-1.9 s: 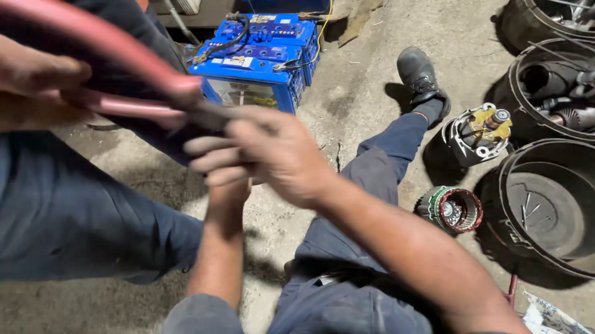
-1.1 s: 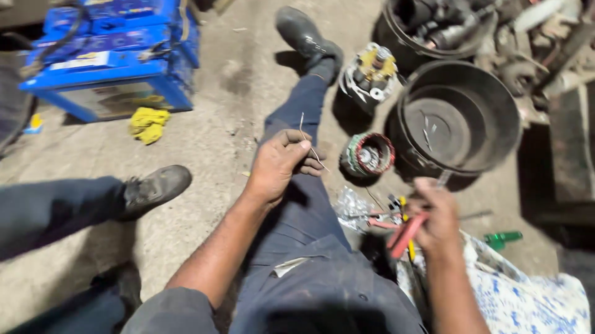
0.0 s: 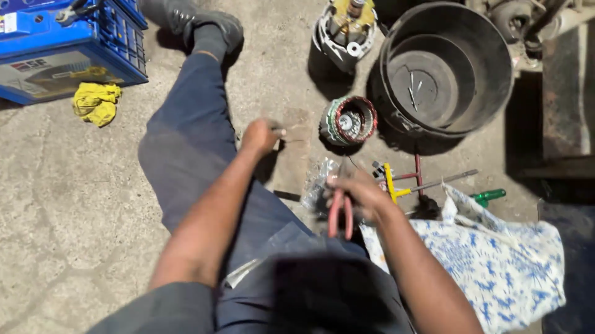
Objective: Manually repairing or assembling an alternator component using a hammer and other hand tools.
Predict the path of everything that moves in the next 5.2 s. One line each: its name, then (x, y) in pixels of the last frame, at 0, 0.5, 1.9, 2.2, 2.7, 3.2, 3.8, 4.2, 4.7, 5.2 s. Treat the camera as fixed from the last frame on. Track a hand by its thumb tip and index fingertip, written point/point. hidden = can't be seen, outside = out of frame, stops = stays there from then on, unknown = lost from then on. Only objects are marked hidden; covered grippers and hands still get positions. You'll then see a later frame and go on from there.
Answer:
red-handled pliers: (341, 197) (321, 187) (321, 162) (324, 138) (308, 147) (316, 130) (306, 146) (334, 191) (345, 197) (345, 197)
left hand: (286, 133)/(284, 130) (284, 143)/(282, 144) (274, 140)/(276, 137) (274, 140)/(277, 138) (273, 136)/(274, 137) (275, 137)/(274, 137) (274, 137)/(275, 136) (273, 135)/(273, 133) (272, 130)/(269, 127) (272, 132)/(267, 129)
right hand: (330, 181)/(329, 182) (309, 172)/(314, 156) (302, 160)/(309, 152) (299, 139)/(302, 141) (291, 134)/(300, 137) (293, 132)/(301, 136) (292, 135)/(302, 141) (328, 186)/(334, 186) (403, 200)/(401, 198) (375, 215)/(372, 207)

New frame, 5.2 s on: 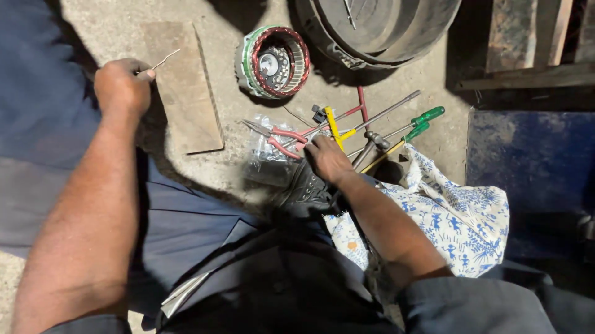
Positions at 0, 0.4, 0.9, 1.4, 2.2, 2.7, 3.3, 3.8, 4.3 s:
thin metal wire: (165, 60) (163, 59) (164, 57) (168, 67) (156, 74) (150, 73) (156, 70) (160, 68) (154, 66)
ball-peen hammer: (368, 148) (369, 141) (362, 127) (339, 85) (139, 78) (144, 84) (133, 67) (147, 69) (151, 78)
left hand: (155, 73)/(146, 69) (152, 72)/(144, 71) (152, 74)/(141, 75) (150, 80)/(142, 80) (147, 81)/(147, 78) (142, 82)/(144, 75) (145, 77)/(145, 73) (144, 76)/(149, 71) (143, 75)/(135, 78)
right hand: (314, 156)/(309, 147) (375, 137)/(376, 144) (368, 146)/(368, 150) (341, 75)/(354, 39) (170, 75)/(169, 56) (177, 81)/(175, 57) (167, 70)/(163, 44) (175, 80)/(176, 55) (177, 77)/(176, 54)

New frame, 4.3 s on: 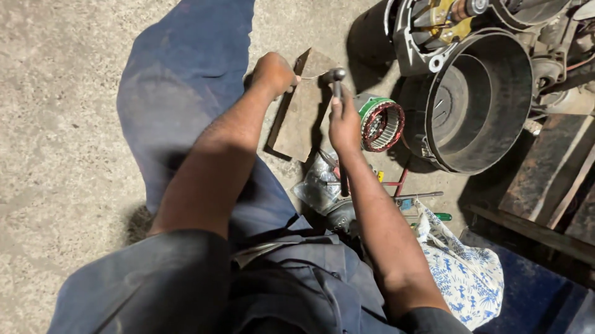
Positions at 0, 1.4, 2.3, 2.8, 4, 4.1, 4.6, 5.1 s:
thin metal wire: (312, 77) (310, 74) (305, 78) (307, 75) (310, 80) (300, 79) (310, 79) (310, 74)
ball-peen hammer: (337, 95) (337, 81) (331, 85) (334, 87) (333, 85) (323, 83) (341, 75) (347, 87)
left hand: (300, 78)/(291, 76) (298, 74)/(291, 71) (290, 78)/(282, 74) (297, 84)/(295, 88) (294, 85)/(293, 85) (294, 85)/(293, 87) (291, 81)/(288, 88) (296, 77)/(295, 78)
right hand: (336, 98)/(343, 81) (331, 90)/(340, 70) (329, 90)/(336, 72) (330, 93)/(338, 75) (331, 90)/(338, 68) (329, 87)/(336, 67) (338, 81)/(347, 62) (344, 91)/(354, 73)

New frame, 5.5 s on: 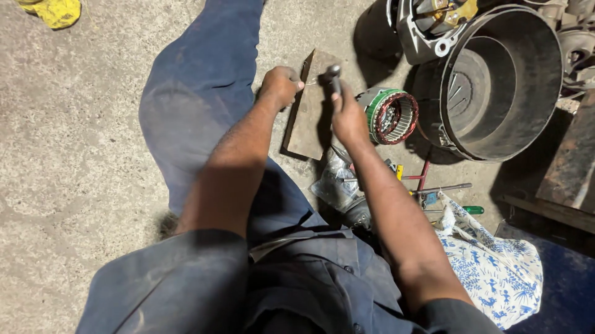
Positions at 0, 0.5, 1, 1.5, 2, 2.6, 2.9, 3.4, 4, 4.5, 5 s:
ball-peen hammer: (337, 88) (350, 86) (351, 87) (348, 85) (340, 92) (340, 86) (330, 94) (331, 91) (339, 88) (334, 86) (357, 94)
right hand: (339, 93)/(347, 75) (343, 96)/(351, 81) (342, 94)/(350, 76) (340, 91)/(348, 76) (342, 97)/(349, 83) (334, 97)/(341, 82) (330, 97)/(335, 85) (328, 100)/(334, 89) (333, 96)/(339, 83) (329, 95)/(336, 82) (349, 101)/(352, 91)

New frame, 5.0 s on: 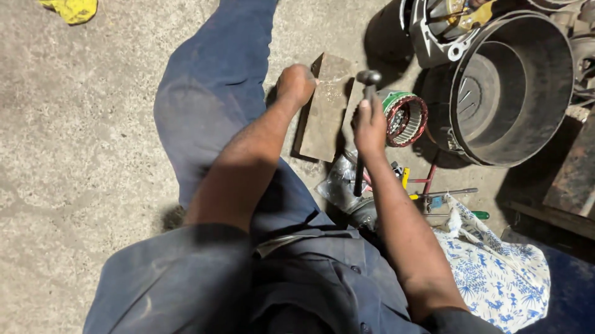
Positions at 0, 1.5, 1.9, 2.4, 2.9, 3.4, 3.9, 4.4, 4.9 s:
thin metal wire: (327, 81) (320, 78) (319, 83) (325, 83) (322, 87) (325, 87) (325, 90) (332, 79) (343, 74)
ball-peen hammer: (368, 96) (354, 82) (354, 81) (357, 85) (343, 91) (356, 82) (361, 83) (362, 134) (344, 149)
left hand: (316, 79)/(309, 79) (310, 83)/(311, 86) (311, 85)/(311, 90) (306, 86)/(305, 82) (311, 83)/(305, 80) (310, 83)/(304, 81) (309, 87)/(303, 85) (321, 74)/(318, 78) (327, 74)/(325, 74)
right hand: (360, 102)/(363, 92) (349, 93)/(358, 79) (350, 91)/(356, 80) (355, 90)/(358, 84) (343, 96)/(348, 84) (354, 92)/(360, 80) (359, 88)/(364, 79) (362, 143)/(367, 128) (348, 159)/(349, 153)

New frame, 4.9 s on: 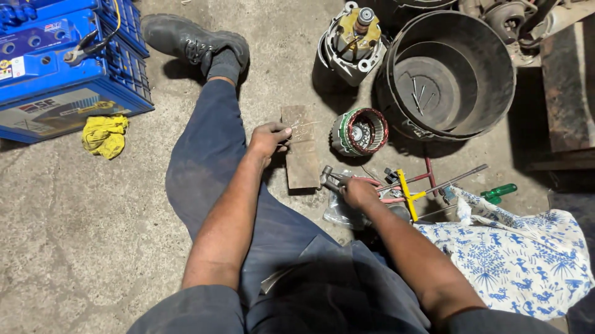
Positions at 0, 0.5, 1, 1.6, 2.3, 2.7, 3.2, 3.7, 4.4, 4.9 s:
thin metal wire: (303, 125) (305, 141) (297, 134) (284, 138) (286, 137) (287, 144) (287, 141) (286, 141) stops
ball-peen hammer: (337, 184) (332, 176) (336, 184) (334, 190) (336, 160) (303, 135) (302, 135) (302, 134) (299, 142) (297, 138)
left hand: (290, 130)/(290, 131) (302, 136)/(299, 130) (298, 142)/(299, 138) (278, 142)/(276, 139) (275, 142)/(276, 139) (279, 147)/(278, 143) (278, 145)/(277, 141) (277, 146)/(276, 141) (274, 144)/(275, 139) (267, 146)/(274, 139)
right hand: (343, 191)/(343, 185) (328, 155)/(323, 156) (334, 177)/(339, 175) (350, 200)/(349, 187) (339, 177)/(342, 176) (306, 153)/(310, 149) (305, 156)/(309, 146) (304, 151)/(309, 143) stops

